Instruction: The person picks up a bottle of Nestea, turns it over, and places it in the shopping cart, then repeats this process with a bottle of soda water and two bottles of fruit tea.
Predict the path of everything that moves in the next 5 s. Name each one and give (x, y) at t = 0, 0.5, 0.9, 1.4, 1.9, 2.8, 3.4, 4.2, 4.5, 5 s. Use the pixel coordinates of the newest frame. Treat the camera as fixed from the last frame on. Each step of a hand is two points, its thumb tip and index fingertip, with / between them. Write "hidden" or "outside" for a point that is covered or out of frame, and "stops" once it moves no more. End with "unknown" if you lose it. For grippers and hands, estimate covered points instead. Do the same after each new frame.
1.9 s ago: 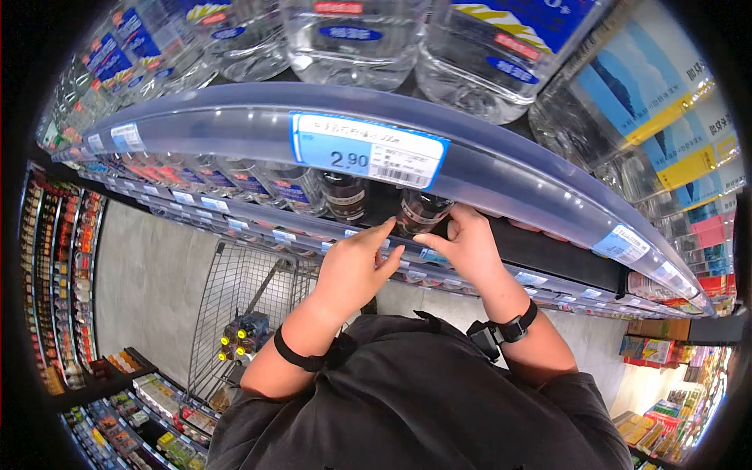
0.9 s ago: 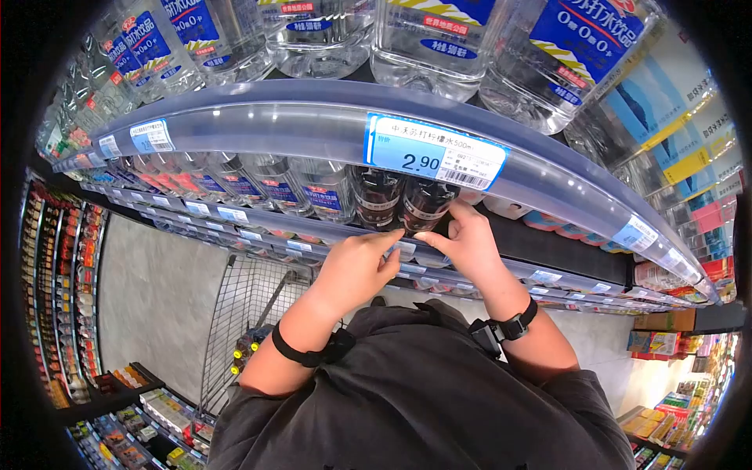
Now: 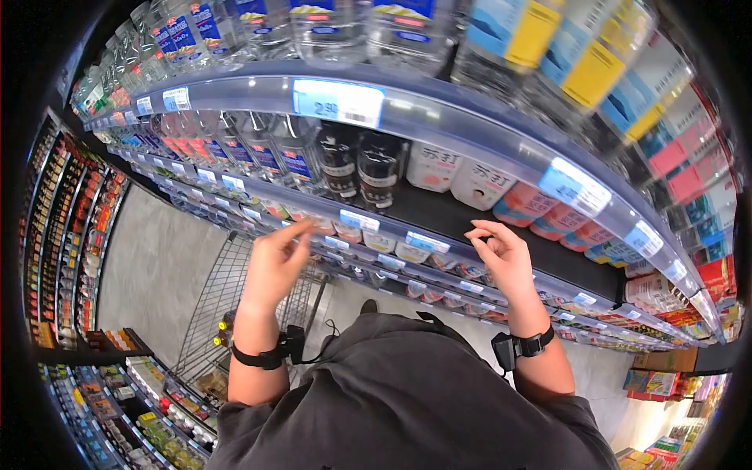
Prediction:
blue Nestea lemon tea bottle: hidden hidden (251, 318) (251, 318) (251, 318) (251, 318) (251, 319) (254, 317) (243, 322) (208, 380)
left hand: (306, 237)/(311, 224) (329, 341)/(329, 326) (274, 410)/(272, 396) (211, 466)/(206, 457) outside (191, 407)/(189, 401) (241, 327)/(236, 325) (242, 316)/(237, 313) (220, 327)/(216, 319) (173, 392)/(169, 376)
right hand: (474, 245)/(474, 222) (523, 310)/(520, 299) (505, 325)/(499, 318) (378, 361)/(372, 353) (255, 410)/(252, 401) (219, 338)/(222, 334) (245, 309)/(256, 310) (247, 306)/(252, 317) (244, 301)/(250, 310) (217, 369)/(215, 361)

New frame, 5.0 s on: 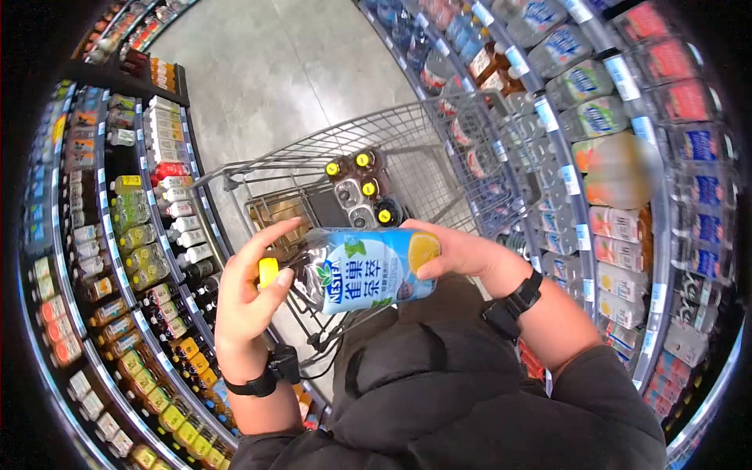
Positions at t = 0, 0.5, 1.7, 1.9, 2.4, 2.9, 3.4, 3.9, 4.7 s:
blue Nestea lemon tea bottle: (358, 269) (361, 388) (611, 455) (613, 457) (632, 452) (635, 442) stops
left hand: (285, 276)/(289, 224) (341, 460)/(312, 382) outside/(629, 451) outside/(627, 457) (623, 455)/(645, 446) (629, 444)/(649, 432) (629, 445)/(648, 432) (626, 441)/(640, 430) (619, 436)/(610, 436)
right hand: (411, 276)/(392, 244) (421, 431)/(409, 372) outside/(606, 450) (593, 465)/(611, 450) (608, 462)/(623, 455) (611, 454)/(624, 448) (601, 458)/(613, 449) outside (586, 450)/(588, 441)

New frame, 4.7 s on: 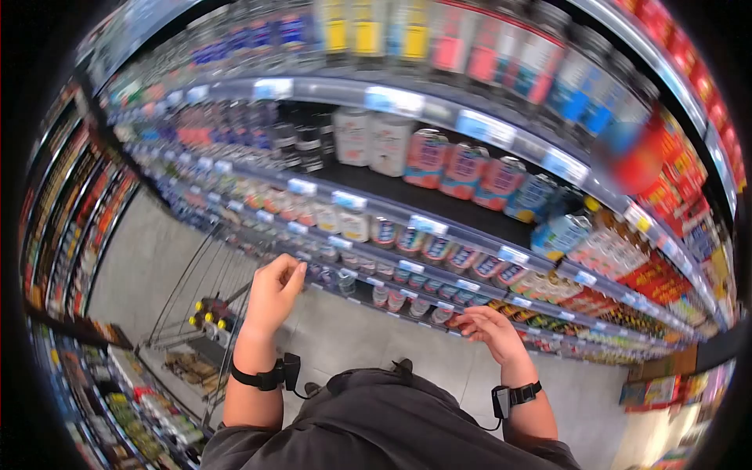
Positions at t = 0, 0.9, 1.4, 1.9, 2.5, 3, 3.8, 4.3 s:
blue Nestea lemon tea bottle: hidden (229, 325) (229, 325) (229, 325) (230, 321) (229, 318) (209, 312) (172, 342)
left hand: (303, 266)/(298, 277) (140, 396)/(145, 397) (147, 382)/(151, 383) (207, 333)/(208, 337) (229, 323)/(223, 330) (231, 317)/(228, 330) (202, 328)/(206, 328) (153, 355)/(162, 355)
right hand: (476, 319)/(466, 311) (205, 344)/(207, 343) (184, 319)/(188, 322) (213, 306)/(218, 310) (231, 316)/(239, 324) (228, 313)/(233, 318) (215, 295)/(218, 300) (186, 327)/(191, 325)

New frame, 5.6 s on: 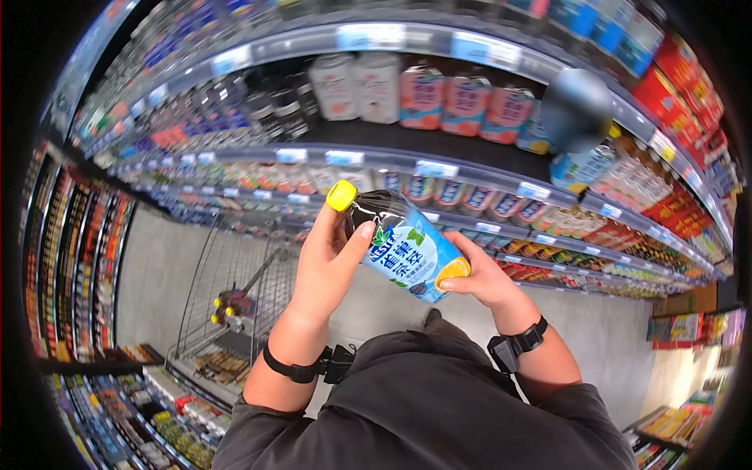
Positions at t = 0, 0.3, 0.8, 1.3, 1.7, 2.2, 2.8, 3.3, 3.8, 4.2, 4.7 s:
blue Nestea lemon tea bottle: (403, 244) (516, 208) (540, 165) (548, 128) (550, 139) (545, 143) (549, 150) stops
left hand: (372, 228)/(358, 191) (523, 222)/(491, 148) (555, 176)/(528, 127) (547, 154)/(536, 103) (545, 161)/(540, 114) (537, 164)/(532, 135) (542, 169)/(527, 146) (537, 180)/(523, 155) (447, 164)/(453, 160) (349, 220)/(353, 222) (198, 353)/(200, 351)
right hand: (439, 286)/(432, 243) (535, 254)/(523, 217) (545, 215)/(537, 177) (548, 196)/(556, 155) (550, 198)/(560, 165) (553, 201)/(563, 166) (559, 217)/(561, 180) (579, 247)/(574, 220) (547, 250)/(541, 243) (509, 250)/(507, 250) (358, 294)/(354, 292)

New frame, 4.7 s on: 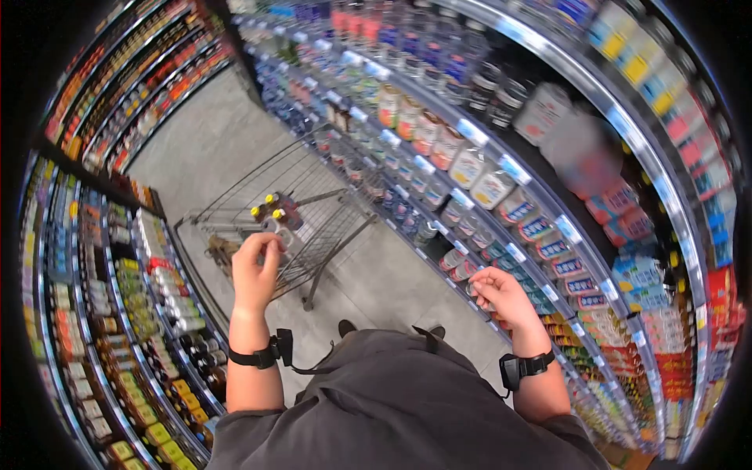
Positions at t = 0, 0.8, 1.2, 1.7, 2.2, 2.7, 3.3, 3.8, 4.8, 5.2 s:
white-label soda water bottle: hidden (283, 239) (283, 239) (283, 239) (284, 240) (289, 239) (265, 231) (221, 250) (316, 238) (507, 233)
left hand: (273, 243)/(277, 241) (192, 308)/(193, 303) (204, 298)/(205, 294) (261, 241)/(261, 242) (285, 236)/(283, 248) (286, 242)/(286, 249) (251, 242)/(254, 240) (192, 264)/(203, 267) (297, 239)/(291, 199) (505, 243)/(497, 180)
right hand: (477, 286)/(472, 282) (292, 261)/(291, 260) (275, 228)/(275, 230) (281, 219)/(284, 226) (290, 240)/(297, 241) (291, 241)/(296, 246) (284, 216)/(283, 224) (235, 233)/(239, 241) (356, 273)/(345, 256) (498, 296)/(491, 251)

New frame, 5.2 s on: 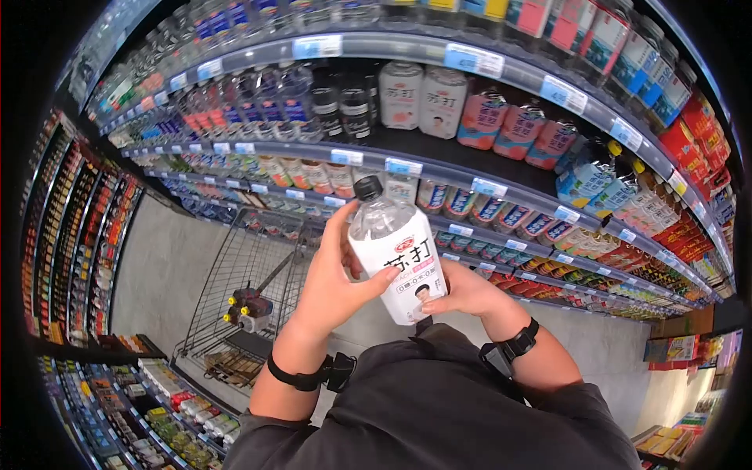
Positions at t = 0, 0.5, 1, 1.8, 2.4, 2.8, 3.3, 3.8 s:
white-label soda water bottle: (396, 255) (497, 186) (470, 145) (437, 130) (418, 128) (403, 128) (397, 124) (393, 118)
left hand: (391, 271)/(359, 213) (499, 218)/(481, 169) (459, 161)/(456, 121) (433, 142)/(431, 121) (404, 146)/(396, 137) (384, 150)/(381, 133) (375, 151)/(373, 135) (369, 150)/(366, 138)
right hand: (421, 316)/(402, 271) (489, 231)/(482, 187) (462, 167)/(468, 132) (438, 154)/(447, 138) (421, 153)/(433, 135) (405, 152)/(418, 134) (397, 151)/(414, 131) (415, 153)/(427, 129)

